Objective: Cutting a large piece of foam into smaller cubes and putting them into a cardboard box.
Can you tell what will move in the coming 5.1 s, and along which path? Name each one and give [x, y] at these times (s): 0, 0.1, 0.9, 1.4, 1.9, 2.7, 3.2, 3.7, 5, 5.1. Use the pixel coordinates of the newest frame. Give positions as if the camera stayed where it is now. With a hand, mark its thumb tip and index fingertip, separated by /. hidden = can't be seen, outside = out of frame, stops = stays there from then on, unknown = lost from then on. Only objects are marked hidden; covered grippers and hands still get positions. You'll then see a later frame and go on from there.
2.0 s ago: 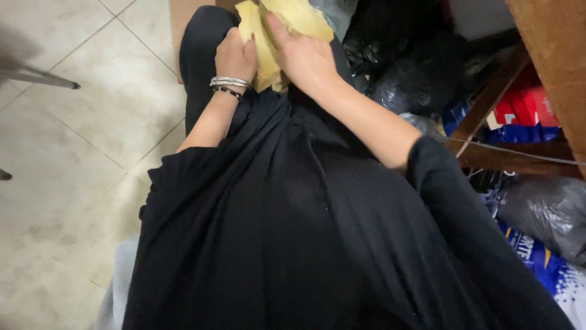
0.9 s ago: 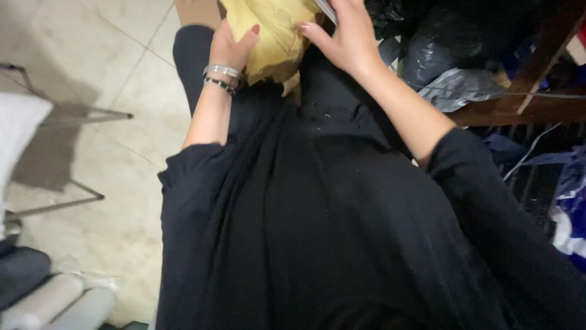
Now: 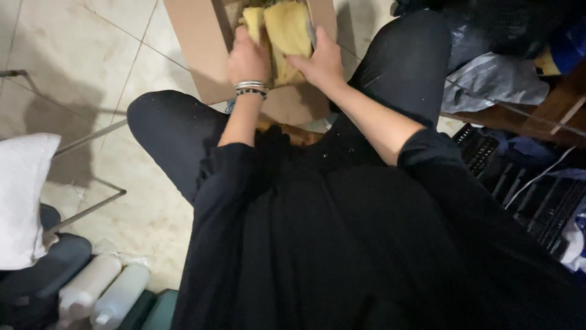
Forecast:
large yellow foam piece: [279, 39] [276, 45] [304, 51] [298, 31] [294, 25] [304, 30] [317, 27] [324, 33] [321, 46] [320, 45]
metal knife: [311, 33] [311, 34] [355, 34] [331, 32] [343, 13] [314, 20] outside outside [326, 95] [336, 99]
left hand: [261, 28]/[242, 32] [252, 30]/[237, 39] [271, 23]/[255, 12] [286, 47]/[260, 29] [280, 51]/[267, 37] [304, 73]/[288, 29] [328, 83]/[321, 39] [308, 50]/[285, 41] [291, 33]/[293, 55] [286, 30]/[291, 50]
right hand: [291, 57]/[308, 36] [293, 64]/[304, 39] [332, 79]/[341, 48] [328, 64]/[341, 49] [335, 66]/[355, 21] [331, 59]/[329, 29] [347, 13]/outside [332, 10]/outside [358, 129]/[343, 104] [368, 126]/[357, 101]

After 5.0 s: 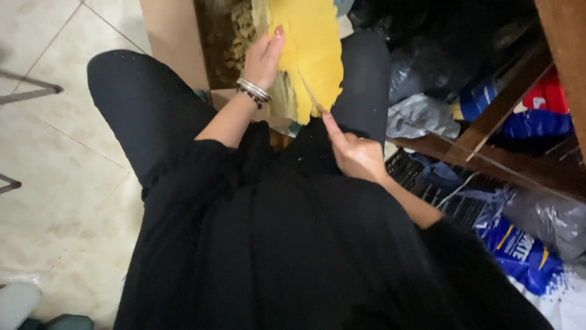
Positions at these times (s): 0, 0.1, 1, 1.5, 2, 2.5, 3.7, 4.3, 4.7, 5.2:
large yellow foam piece: [304, 53] [304, 52] [301, 47] [287, 44] [296, 53] [295, 43] [294, 44] [297, 48] [295, 44] [292, 48]
metal knife: [313, 99] [324, 104] [314, 97] outside [311, 101] [351, 23] [349, 8] [283, 48] [308, 132] [293, 19]
left hand: [278, 34]/[275, 56] [275, 30]/[275, 51] [275, 30]/[272, 52] [269, 31]/[282, 40] [262, 30]/[274, 40] [262, 25]/[269, 35] [260, 25]/[264, 46] [255, 19]/[274, 36] [252, 18]/[271, 45] [262, 23]/[272, 45]
right hand: [337, 135]/[330, 110] [349, 134]/[345, 108] [335, 129]/[327, 102] [311, 41]/[303, 3] [334, 136]/[326, 108] [333, 54]/[360, 21] [340, 21]/outside [317, 90]/[302, 59] [340, 156]/[327, 131] [317, 67]/[311, 29]

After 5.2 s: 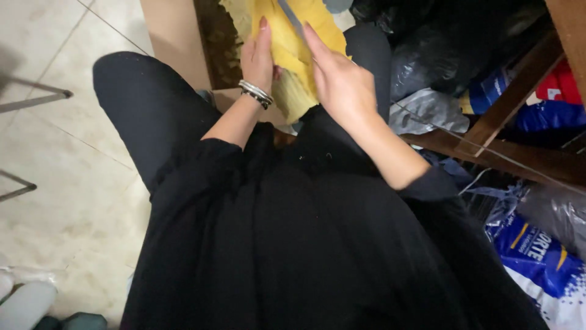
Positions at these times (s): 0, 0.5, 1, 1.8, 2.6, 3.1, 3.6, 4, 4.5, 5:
large yellow foam piece: [293, 48] [289, 40] [288, 32] [286, 32] [277, 38] [270, 44] [288, 46] [281, 42] [279, 32] [280, 51]
metal knife: [292, 18] [289, 68] [346, 120] [303, 1] outside outside [276, 54] [300, 68] outside [291, 102]
left hand: [262, 24]/[274, 46] [253, 28]/[265, 31] [241, 19]/[254, 25] [288, 5]/outside [232, 3]/[251, 26] [228, 6]/[248, 26] [236, 12]/[255, 32] [223, 13]/[246, 25] [223, 14]/[244, 22] [223, 16]/[238, 17]
right hand: [319, 64]/[311, 27] [315, 105]/[302, 75] [378, 138]/[373, 123] [285, 34]/outside [289, 29]/outside [263, 29]/outside [305, 99]/[286, 61] [335, 102]/[323, 76] [265, 39]/outside [324, 137]/[308, 109]

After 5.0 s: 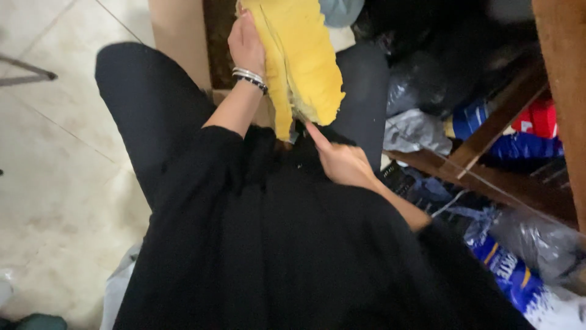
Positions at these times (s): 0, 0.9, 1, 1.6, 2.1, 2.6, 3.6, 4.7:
large yellow foam piece: [295, 60] [296, 42] [303, 42] [291, 56] [288, 60] [295, 60] [281, 62] [284, 61]
metal knife: [299, 112] [315, 16] [316, 14] [318, 27] [323, 35] [332, 25] [269, 30] [276, 22]
left hand: [246, 14]/[259, 18] [291, 22]/[267, 3] [302, 42]/[283, 0] outside [275, 4]/[261, 0] [278, 0]/[272, 4] [253, 14]/[262, 27] [245, 18]/[261, 22]
right hand: [325, 150]/[315, 122] [295, 40]/[334, 4] [302, 32]/[335, 6] [293, 50]/[313, 26] [302, 65]/[316, 40] [306, 60]/[322, 23] [296, 67]/[287, 35] [305, 71]/[296, 36]

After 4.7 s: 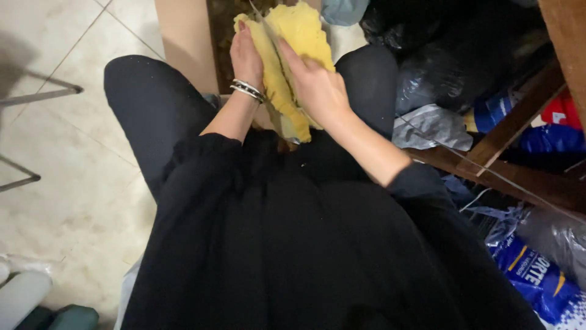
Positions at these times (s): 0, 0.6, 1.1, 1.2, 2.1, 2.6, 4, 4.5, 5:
large yellow foam piece: [284, 66] [292, 67] [290, 60] [289, 58] [286, 43] [293, 69] [283, 71] [290, 69] [293, 68]
metal knife: [267, 29] [286, 83] [346, 65] [347, 40] [325, 27] [331, 27] [302, 121] [304, 94] [268, 35]
left hand: [242, 29]/[258, 31] [242, 27]/[258, 32] [237, 12]/[245, 10] [243, 9]/[250, 24] [269, 18]/[256, 25] [254, 22]/[275, 32] [230, 29]/[253, 38] [231, 29]/[252, 53] [242, 33]/[255, 34]
right hand: [301, 73]/[287, 40] [305, 120]/[295, 91] [349, 97]/[354, 73] [330, 78]/[349, 54] [291, 70]/[330, 27] [306, 57]/[331, 18] [328, 144]/[317, 122] [347, 114]/[332, 94] [298, 79]/[283, 45]

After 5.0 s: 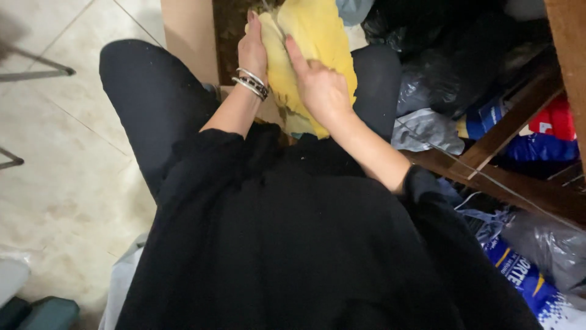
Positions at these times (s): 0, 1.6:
left hand: [253, 23]/[265, 25] [282, 33]/[284, 19]
right hand: [306, 73]/[294, 37] outside

